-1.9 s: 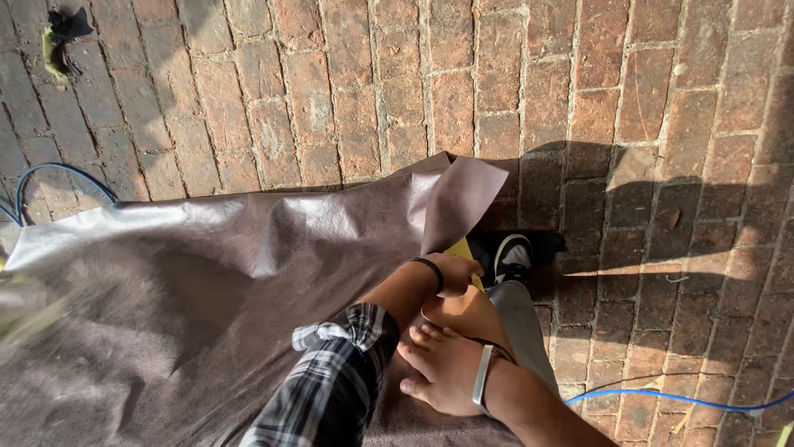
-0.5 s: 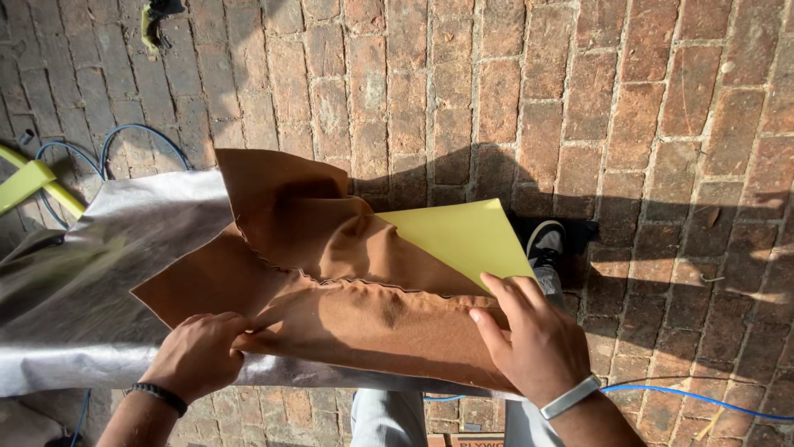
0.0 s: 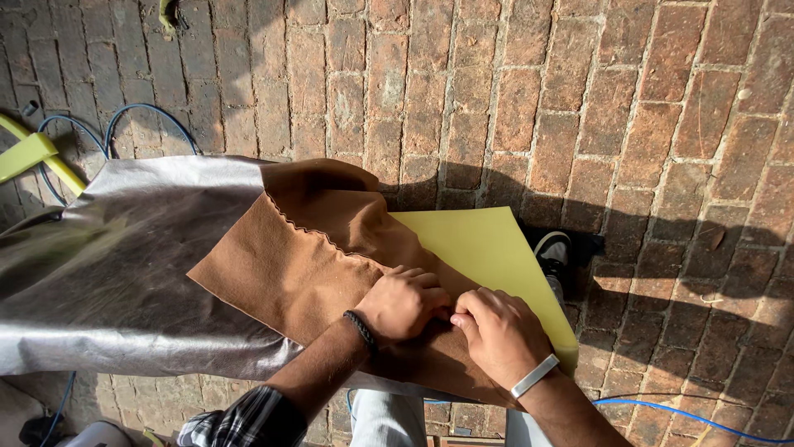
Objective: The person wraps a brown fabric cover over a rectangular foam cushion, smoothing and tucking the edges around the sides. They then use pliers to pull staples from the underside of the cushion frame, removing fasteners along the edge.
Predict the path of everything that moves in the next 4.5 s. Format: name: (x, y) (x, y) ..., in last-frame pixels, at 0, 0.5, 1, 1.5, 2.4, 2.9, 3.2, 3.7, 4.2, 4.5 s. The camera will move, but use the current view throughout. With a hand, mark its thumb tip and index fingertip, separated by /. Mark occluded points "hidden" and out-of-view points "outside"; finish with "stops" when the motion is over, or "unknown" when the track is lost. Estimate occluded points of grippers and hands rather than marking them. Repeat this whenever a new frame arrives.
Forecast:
brown leather-like fabric cover: (211, 267) (207, 256) (232, 271) (220, 263) (213, 259) (242, 259) (280, 262) (295, 270) (292, 280) (294, 270)
left hand: (443, 323)/(443, 309) (337, 252)/(342, 250) (146, 248)/(160, 245) (393, 258)/(407, 245) (319, 238)/(325, 233) (217, 267)/(210, 259) (438, 317)/(444, 292) (488, 284)/(479, 256) (488, 400)/(501, 384) (488, 397)/(503, 388)
right hand: (456, 321)/(467, 317) (480, 314)/(486, 309) (549, 314)/(553, 310) (507, 344)/(509, 338) (421, 266)/(421, 268) (462, 247)/(468, 235) (512, 309)/(543, 245) (563, 318)/(582, 311) (555, 381)/(554, 378) (544, 378)/(548, 378)

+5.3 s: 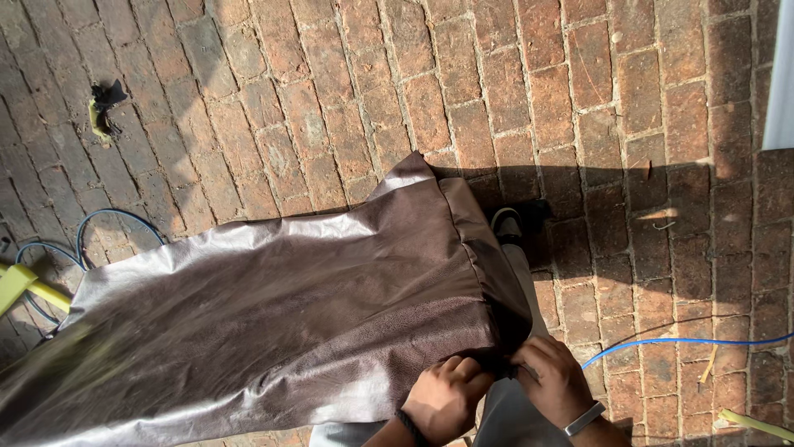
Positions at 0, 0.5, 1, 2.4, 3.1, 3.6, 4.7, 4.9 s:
brown leather-like fabric cover: (267, 323) (254, 292) (273, 261) (276, 262) (246, 320) (201, 343) (150, 354) (155, 351)
left hand: (479, 398)/(493, 384) (387, 264)/(395, 255) (414, 200)/(384, 169) (433, 262)/(441, 236) (434, 330)/(432, 276) (411, 335)/(395, 313) (380, 357)/(407, 382) (381, 386)/(410, 413)
right hand: (517, 370)/(516, 363) (521, 234)/(496, 242) (442, 175)/(439, 188) (470, 238)/(453, 254) (493, 328)/(489, 350) (425, 319)/(430, 309) (399, 252)/(400, 244) (368, 283)/(374, 265)

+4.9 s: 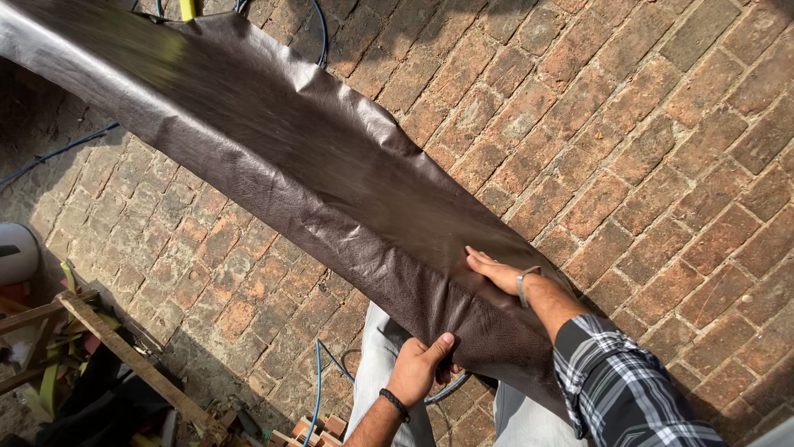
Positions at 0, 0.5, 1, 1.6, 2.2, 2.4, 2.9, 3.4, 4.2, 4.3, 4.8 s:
brown leather-like fabric cover: (298, 174) (314, 188) (314, 181) (316, 192) (300, 175) (287, 169) (251, 135) (285, 165) (270, 135) (260, 127) (243, 109)
left hand: (453, 337)/(454, 368) (371, 266)/(379, 275) (485, 357)/(479, 361) (475, 371)/(479, 383) (312, 226)/(320, 234) (266, 187)/(271, 192) (263, 183)/(271, 183) (260, 186)/(268, 186) (222, 168)/(245, 187) (219, 170)/(241, 194) (170, 121)/(200, 150)
right hand: (472, 257)/(472, 245) (478, 264)/(467, 253) (511, 309)/(496, 291) (536, 356)/(522, 326) (470, 260)/(466, 246) (403, 216)/(413, 207) (258, 159)/(277, 146) (290, 223)/(300, 184) (271, 199)/(285, 157) (273, 188)/(291, 159) (260, 152)/(278, 160)

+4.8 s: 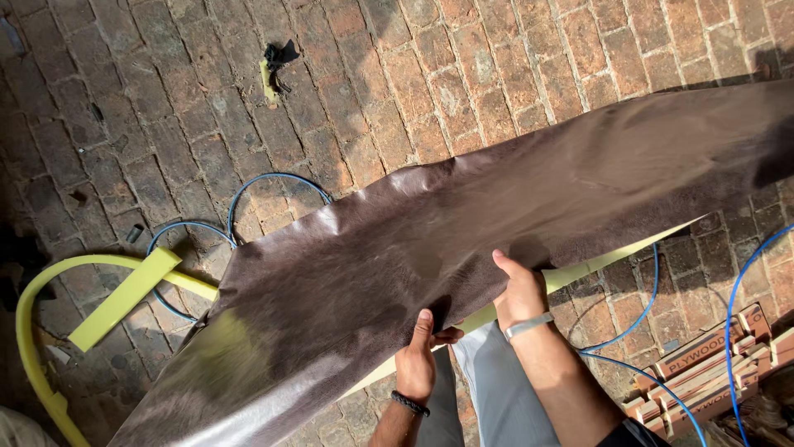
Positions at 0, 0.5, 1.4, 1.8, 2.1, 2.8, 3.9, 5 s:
brown leather-like fabric cover: (434, 248) (440, 266) (477, 257) (467, 262) (456, 250) (454, 263) (378, 298) (340, 263)
left hand: (418, 316)/(440, 317) (434, 338)/(456, 343) (391, 389)/(400, 383) (314, 434)/(318, 427) (335, 434)/(333, 441) (376, 340)/(357, 335) (285, 340)/(299, 343) (290, 333)/(290, 342)
right hand: (495, 256)/(489, 254) (514, 293)/(506, 292) (581, 282)/(579, 293) (596, 270)/(591, 283) (582, 260)/(590, 273) (447, 323)/(439, 295) (308, 327)/(303, 319) (299, 290)/(297, 291)

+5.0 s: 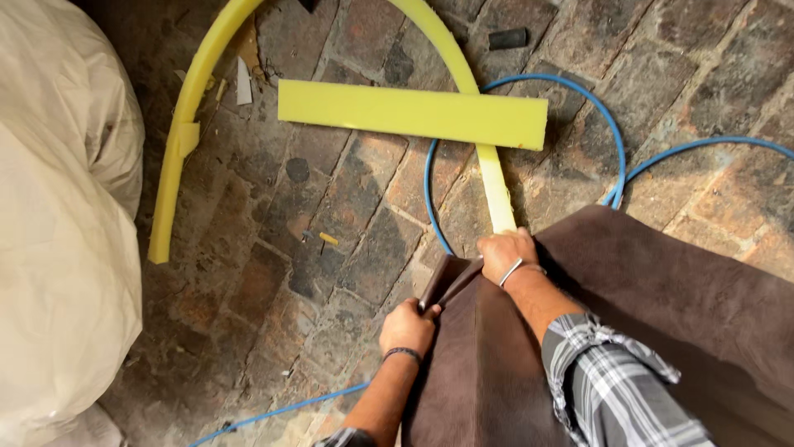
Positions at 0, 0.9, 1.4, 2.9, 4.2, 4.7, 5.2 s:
brown leather-like fabric cover: (608, 317) outside outside outside outside outside outside
left hand: (437, 300)/(418, 301) outside outside outside/(521, 403) outside outside outside
right hand: (491, 258)/(485, 254) outside outside outside outside outside outside

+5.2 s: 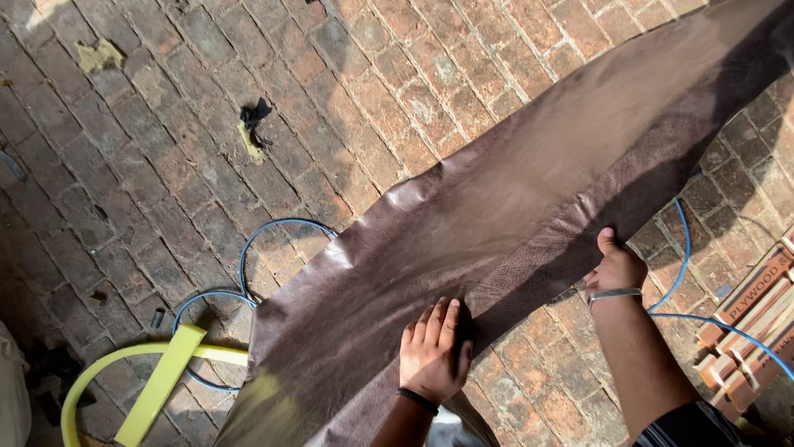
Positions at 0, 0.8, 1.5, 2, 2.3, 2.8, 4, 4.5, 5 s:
brown leather-like fabric cover: (478, 236) (500, 154) (506, 139) (547, 88) (573, 57) (573, 43) (498, 107) (479, 126) (527, 75)
left hand: (463, 336)/(449, 292) (391, 285)/(380, 273) (488, 188)/(486, 181) (676, 37)/(664, 38) (705, 3)/(672, 14) (673, 1)/(639, 16) (541, 58)/(545, 60) (537, 59)/(533, 69) (592, 24)/(573, 27)
right hand: (606, 221)/(597, 231) (585, 161)/(568, 172) (638, 133)/(628, 136) (646, 159)/(641, 165) (749, 59)/(740, 68) (721, 53)/(711, 67) (586, 29)/(583, 42) (587, 96)/(594, 115) (624, 53)/(618, 72)

